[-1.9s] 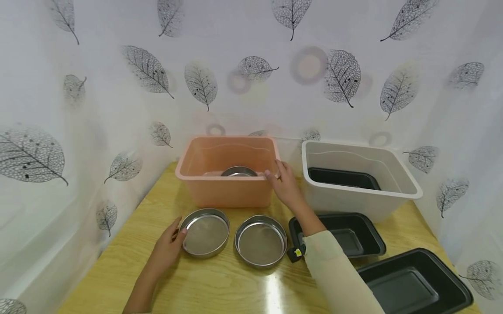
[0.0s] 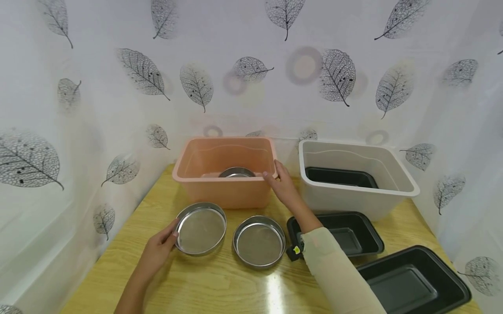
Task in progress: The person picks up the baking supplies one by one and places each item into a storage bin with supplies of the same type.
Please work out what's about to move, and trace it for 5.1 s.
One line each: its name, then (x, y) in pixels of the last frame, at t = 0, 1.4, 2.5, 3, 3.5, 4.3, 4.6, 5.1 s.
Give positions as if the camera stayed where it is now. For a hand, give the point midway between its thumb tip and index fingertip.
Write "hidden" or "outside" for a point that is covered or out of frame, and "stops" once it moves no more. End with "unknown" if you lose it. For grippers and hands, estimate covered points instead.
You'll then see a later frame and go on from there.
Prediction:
round metal sieve: (200, 229) (212, 168) (236, 160) (233, 169) (232, 171) (237, 174) stops
left hand: (178, 226) (188, 162) (221, 148) (224, 158) (223, 161) (229, 149) (232, 153) (230, 170)

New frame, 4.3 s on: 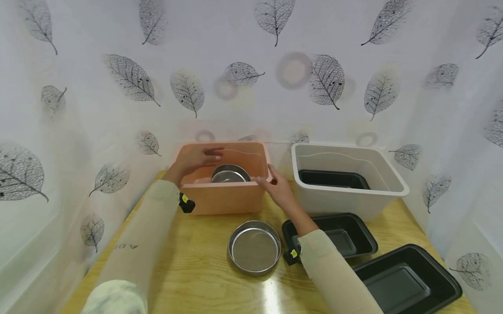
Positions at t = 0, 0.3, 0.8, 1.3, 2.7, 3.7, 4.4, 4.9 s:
round metal sieve: (255, 248) (255, 248) (255, 248) (255, 248) (254, 247) (249, 249) (243, 246) (229, 206)
left hand: (222, 154) (225, 157) (223, 175) (219, 209) (239, 236) (233, 237) (224, 230) (208, 195)

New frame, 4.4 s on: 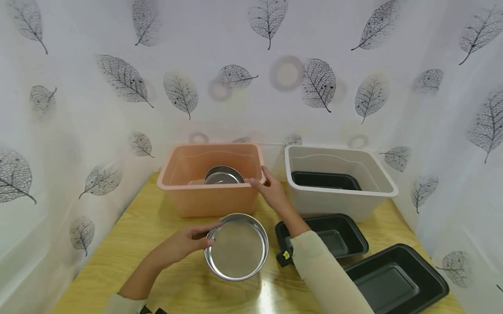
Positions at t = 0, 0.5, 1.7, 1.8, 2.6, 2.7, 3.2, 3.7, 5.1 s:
round metal sieve: (236, 247) (222, 208) (225, 159) (226, 162) (223, 172) (223, 173) stops
left hand: (217, 232) (201, 196) (209, 151) (210, 153) (214, 162) (214, 162) (214, 161) (211, 156) (264, 216)
right hand: (256, 172) (257, 172) (257, 172) (256, 172) (257, 172) (257, 171) (256, 171) (260, 170) (380, 174)

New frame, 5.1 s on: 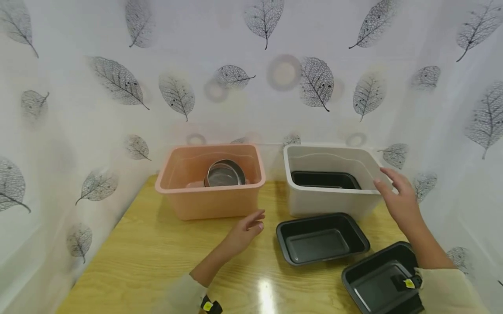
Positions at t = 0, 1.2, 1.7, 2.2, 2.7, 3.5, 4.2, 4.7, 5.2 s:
black rectangular loaf pan: (322, 238) (323, 238) (323, 238) (320, 238) (314, 233) (331, 199) (327, 164) (328, 160) (328, 166)
left hand: (264, 218) (284, 227) (284, 227) (282, 221) (276, 215) (284, 178) (288, 147) (293, 145) (303, 147)
right hand: (380, 173) (390, 181) stops

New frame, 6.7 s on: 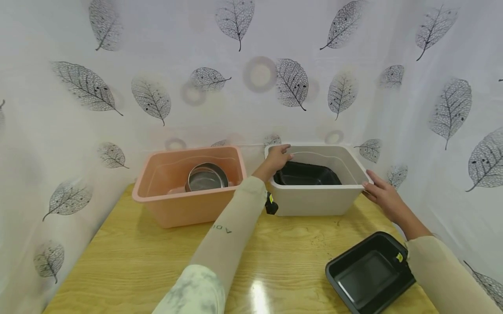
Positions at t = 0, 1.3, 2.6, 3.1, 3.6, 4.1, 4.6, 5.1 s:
black rectangular loaf pan: (373, 273) (373, 273) (372, 273) (372, 273) (371, 273) (358, 263) (343, 255) (329, 243)
left hand: (292, 149) (300, 175) (333, 272) (336, 274) (336, 270) (319, 256) (301, 246) (287, 232)

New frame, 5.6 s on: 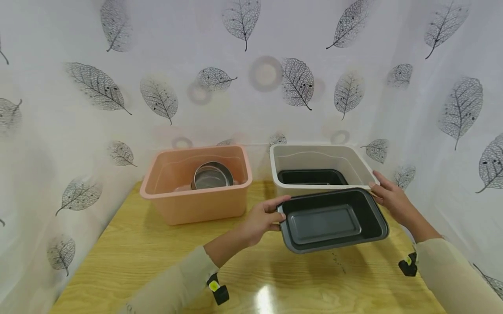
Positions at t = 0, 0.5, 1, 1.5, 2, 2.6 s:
black rectangular loaf pan: (332, 221) (328, 194) (326, 170) (320, 160) (315, 161) (316, 170)
left hand: (288, 206) (287, 180) (288, 157) (288, 147) (285, 147) (294, 155)

